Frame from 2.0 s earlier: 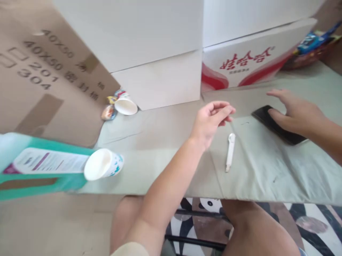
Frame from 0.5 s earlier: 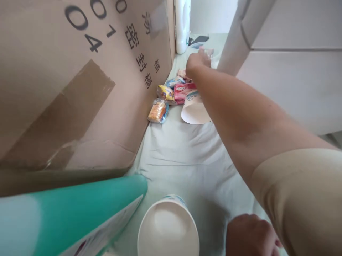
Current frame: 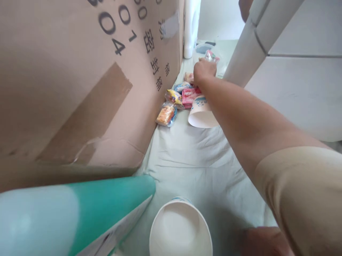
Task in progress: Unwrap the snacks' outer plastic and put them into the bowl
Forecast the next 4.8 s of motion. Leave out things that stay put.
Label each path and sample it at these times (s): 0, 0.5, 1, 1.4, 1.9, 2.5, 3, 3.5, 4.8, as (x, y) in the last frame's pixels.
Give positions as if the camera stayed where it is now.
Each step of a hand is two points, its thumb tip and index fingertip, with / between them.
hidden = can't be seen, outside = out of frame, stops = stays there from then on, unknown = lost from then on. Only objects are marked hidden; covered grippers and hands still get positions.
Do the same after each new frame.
clear plastic bowl: (211, 58) (181, 37) (177, 93) (233, 59) outside outside stops
wide white paper cup with blue print: (202, 114) (202, 114) (202, 114) (202, 114) (202, 114) (202, 114) (210, 113) (260, 123) (324, 172)
blue and red snack packets: hidden hidden hidden (194, 136) (194, 136) (194, 136) (194, 136) (194, 136) (220, 171)
yellow snack bars in clear wrap: hidden (186, 62) (182, 93) (200, 125) stops
right hand: (192, 68)/(194, 71) (191, 51)/(185, 57) (197, 90)/(195, 87) (291, 93)/(271, 57) outside (247, 142)/(233, 134) (235, 127)/(222, 121) (313, 149)/(285, 131) (233, 179)/(226, 171)

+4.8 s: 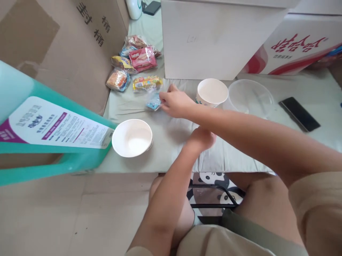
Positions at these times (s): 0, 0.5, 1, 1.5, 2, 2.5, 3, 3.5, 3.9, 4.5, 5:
white utility knife: hidden (267, 130) (267, 130) (267, 130) (267, 130) (272, 131) (284, 143) (261, 147) (287, 142) (284, 130) (284, 130)
blue and red snack packets: (155, 102) (228, 126) (221, 141) (222, 131) (223, 131) (224, 129) (224, 128) (219, 123) (215, 125) (219, 138) (220, 138)
right hand: (163, 105)/(161, 104) (234, 145)/(236, 146) (241, 157)/(235, 152) (230, 136)/(234, 140) (270, 134)/(274, 130) (272, 143)/(265, 134) (275, 143)/(268, 138) (251, 149)/(243, 140) (272, 138)/(265, 137) (273, 131)/(283, 124) (254, 135)/(252, 136)

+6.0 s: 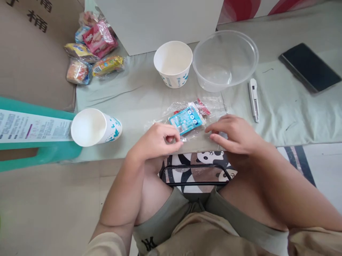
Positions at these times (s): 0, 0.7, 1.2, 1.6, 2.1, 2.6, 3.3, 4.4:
blue and red snack packets: (188, 119) (191, 113) (205, 120) (228, 52) (219, 71) stops
clear plastic wrapper: (187, 122) (187, 124) (182, 119) (189, 123) (183, 124) (177, 122) (193, 120) (191, 106)
left hand: (181, 141)/(176, 147) (187, 130)/(184, 107) (185, 137)/(180, 105) (182, 139)/(182, 114) (178, 146)/(184, 122) (157, 116)/(160, 114) (168, 137)/(169, 142) (148, 99)/(147, 103)
right hand: (209, 132)/(206, 134) (189, 120)/(196, 97) (207, 121)/(217, 93) (232, 54)/(254, 20) (194, 138)/(184, 138) (209, 128)/(202, 116) (228, 161)/(215, 132) (244, 100)/(230, 111)

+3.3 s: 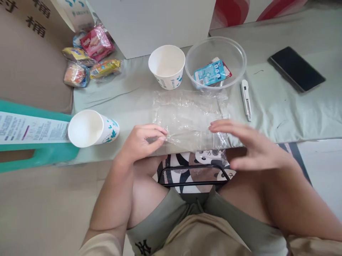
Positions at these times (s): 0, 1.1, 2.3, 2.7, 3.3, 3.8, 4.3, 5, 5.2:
clear plastic wrapper: (188, 119) (185, 106) (188, 121) (184, 132) (193, 127) (194, 116) (202, 124) (197, 115) (200, 109)
left hand: (164, 136)/(165, 142) (144, 99)/(144, 104) (158, 113)/(150, 100) (173, 131)/(173, 113) (178, 108)/(181, 110) (188, 120)/(186, 110) (177, 106)/(179, 111) (190, 115)/(187, 108) (192, 117)/(190, 112)
right hand: (221, 158)/(209, 131) (235, 99)/(224, 111) (219, 123)/(220, 99) (191, 136)/(184, 109) (190, 114)/(196, 114) (203, 114)/(198, 112) (223, 103)/(214, 105) (203, 117)/(208, 113) (205, 115)/(208, 116)

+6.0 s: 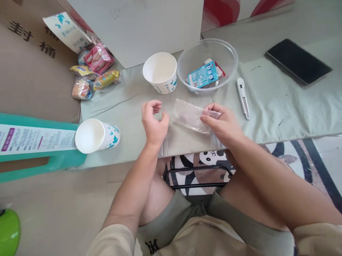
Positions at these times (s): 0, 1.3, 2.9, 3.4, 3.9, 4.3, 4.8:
white utility knife: (243, 97) (243, 97) (243, 97) (242, 92) (274, 97) (248, 109) (243, 108)
yellow snack bars in clear wrap: (107, 80) (107, 80) (185, 121) (211, 116) (203, 121) (205, 122) (193, 111)
left hand: (170, 115)/(166, 108) (156, 72)/(153, 66) (177, 112)/(183, 112) (208, 112)/(199, 89) (203, 124)/(196, 121) (208, 124)/(202, 108) (195, 108)/(187, 100)
right hand: (198, 118)/(204, 114) (197, 111)/(198, 110) (222, 110)/(222, 109) (241, 105)/(242, 99) (256, 94)/(260, 101) (239, 96)/(232, 114) (240, 93)/(218, 111)

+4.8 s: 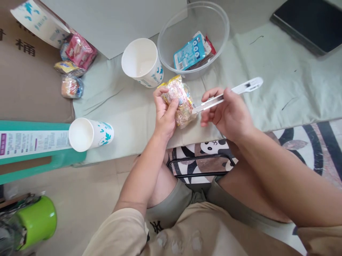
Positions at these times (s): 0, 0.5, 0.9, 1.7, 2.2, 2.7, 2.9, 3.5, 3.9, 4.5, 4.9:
white utility knife: (229, 95) (232, 91) (239, 108) (216, 114) (249, 90) (248, 67) (227, 83) (248, 70) (248, 73) stops
yellow snack bars in clear wrap: (178, 102) (181, 101) (184, 102) (172, 97) (166, 96) (177, 106) (186, 109) (190, 110) (185, 111) (185, 108) (183, 112)
left hand: (178, 99)/(172, 90) (191, 118)/(180, 100) (194, 119)/(182, 104) (183, 113)/(167, 95) (175, 106)/(159, 90) (171, 100)/(157, 88) (163, 99)/(155, 93) (155, 103)/(145, 96) (161, 104)/(154, 96) (161, 107)/(158, 104) (158, 131)/(158, 134)
right hand: (224, 77)/(205, 101) (230, 73)/(209, 93) (227, 90)/(205, 97) (200, 104)/(187, 104) (217, 80)/(211, 91) (222, 74)/(226, 79) (218, 85)/(229, 68) (241, 79)/(243, 69) (195, 111)/(187, 105) (205, 103)/(201, 90) (207, 121)/(205, 123)

